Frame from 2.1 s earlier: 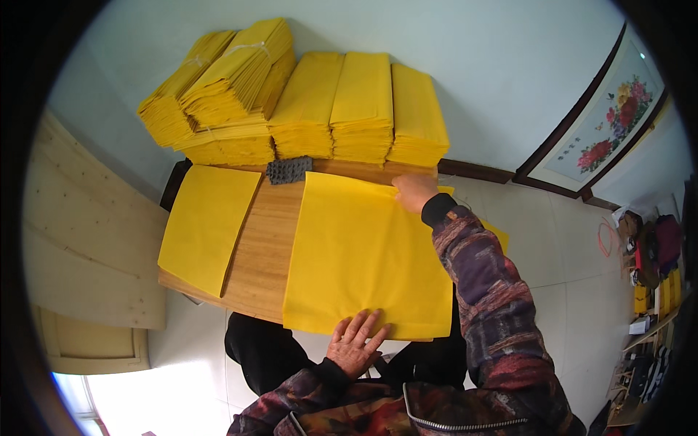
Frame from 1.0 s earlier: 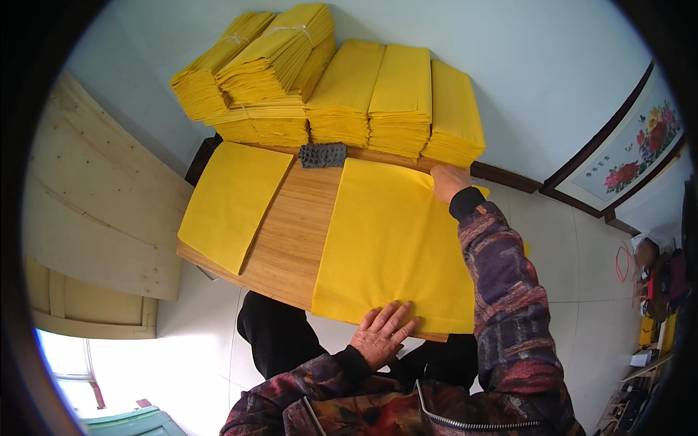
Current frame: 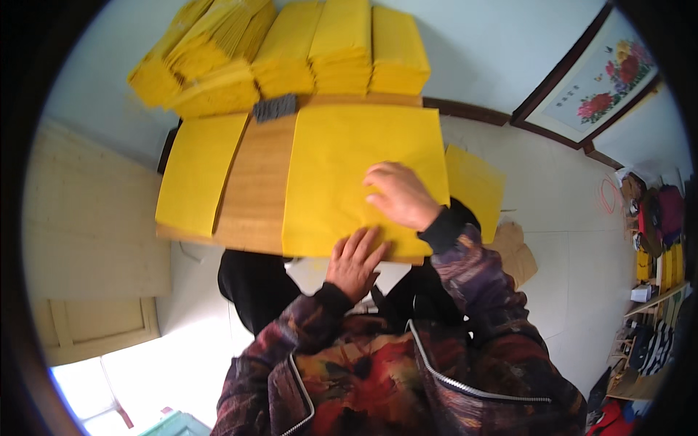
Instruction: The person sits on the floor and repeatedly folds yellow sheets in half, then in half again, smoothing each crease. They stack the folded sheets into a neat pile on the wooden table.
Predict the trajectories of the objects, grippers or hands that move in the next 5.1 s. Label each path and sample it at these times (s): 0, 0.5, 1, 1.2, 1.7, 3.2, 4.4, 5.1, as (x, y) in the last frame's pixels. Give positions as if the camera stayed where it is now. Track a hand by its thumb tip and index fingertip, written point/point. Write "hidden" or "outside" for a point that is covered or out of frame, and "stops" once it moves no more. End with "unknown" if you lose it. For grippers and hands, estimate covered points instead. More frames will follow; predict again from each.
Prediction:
flat stack of unfolded yellow sheets: (200, 171) (200, 171) (200, 171) (200, 171) (200, 171) (216, 184) (216, 190) (196, 185)
left hand: (373, 274)/(386, 242) (325, 267)/(315, 229) (288, 194)/(278, 163) (286, 146)/(281, 121) (282, 124)/(284, 109) (165, 226)/(155, 227) (158, 236)/(143, 238) (298, 122)/(291, 104)
right hand: (374, 194)/(372, 181) (458, 216)/(456, 211) (446, 218)/(446, 212) (420, 224)/(420, 217) (400, 236)/(397, 229) (403, 232)/(403, 228) (399, 231)/(399, 228) (394, 235)/(394, 229)

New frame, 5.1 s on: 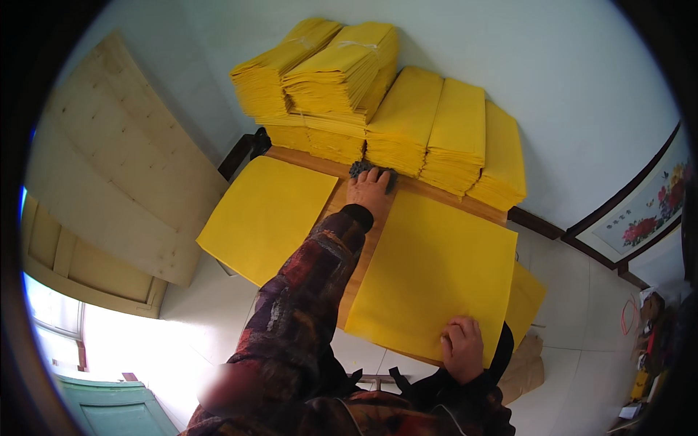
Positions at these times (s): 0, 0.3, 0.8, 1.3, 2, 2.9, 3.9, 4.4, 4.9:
yellow paper sheet: (436, 276) (436, 276) (436, 276) (436, 276) (434, 277) (435, 278) (425, 278) stops
left hand: (387, 196)/(385, 175) (382, 196)/(377, 174) (375, 193)/(368, 173) (381, 274)/(390, 245) (351, 293)/(355, 267) (336, 297)/(349, 281) (327, 298)/(338, 283) (327, 298)/(339, 280) (317, 304)/(323, 288)
right hand: (445, 338)/(447, 334) (442, 340)/(445, 335) (441, 340)/(444, 334) (481, 331)/(487, 322) (490, 305)/(502, 292) (486, 297)/(485, 298) (463, 308)/(466, 298) (469, 296)/(474, 286) (468, 340)/(469, 326)

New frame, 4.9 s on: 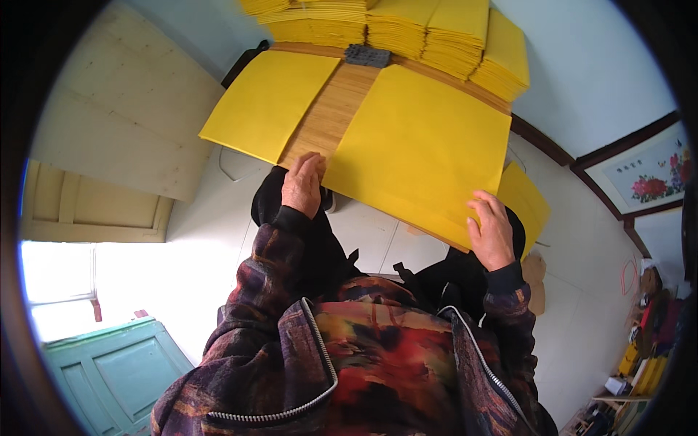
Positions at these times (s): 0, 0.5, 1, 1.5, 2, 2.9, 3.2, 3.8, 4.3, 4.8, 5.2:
left hand: (316, 175)/(322, 158) (329, 178)/(323, 163) (324, 166)/(321, 167) (322, 163)/(316, 167) (324, 166)/(320, 169) (333, 129)/(330, 117) (343, 129)/(338, 112) (340, 136)/(336, 118) (344, 148)/(343, 129) (336, 150)/(336, 133) (333, 142)/(332, 127)
right hand: (472, 220)/(473, 205) (475, 203)/(471, 189) (467, 210)/(466, 195) (465, 221)/(461, 209) (463, 220)/(461, 209) (498, 178)/(502, 173) (495, 179)/(494, 172) (487, 179)/(489, 172) (485, 181)/(490, 173) (485, 184)/(488, 176) (489, 179)/(482, 170)

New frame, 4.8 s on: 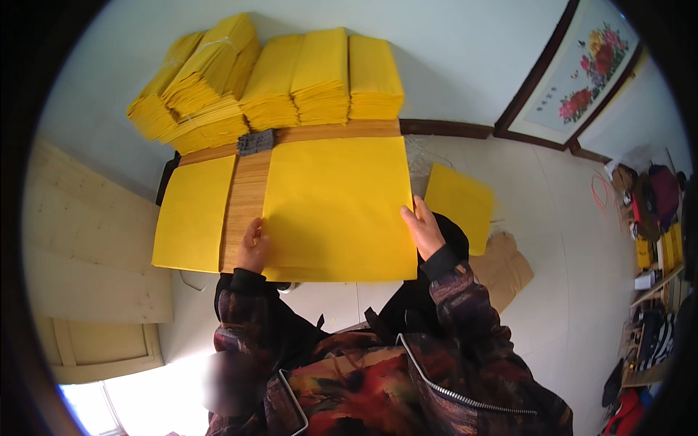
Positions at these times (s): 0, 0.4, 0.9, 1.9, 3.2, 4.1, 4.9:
yellow paper sheet: (339, 208) (339, 208) (336, 214) (332, 220) (324, 226) (326, 203) (329, 203)
left hand: (266, 237)/(261, 222) (260, 231)/(255, 217) (288, 277)/(275, 243) (267, 280)/(273, 264) (263, 270)/(265, 257) (257, 244)/(251, 221) (260, 246)/(264, 233)
right hand: (404, 207)/(407, 196) (403, 202)/(396, 195) (408, 252)/(411, 225) (406, 287)/(387, 252) (414, 255)/(406, 244) (412, 223)/(408, 217) (410, 217)/(410, 202)

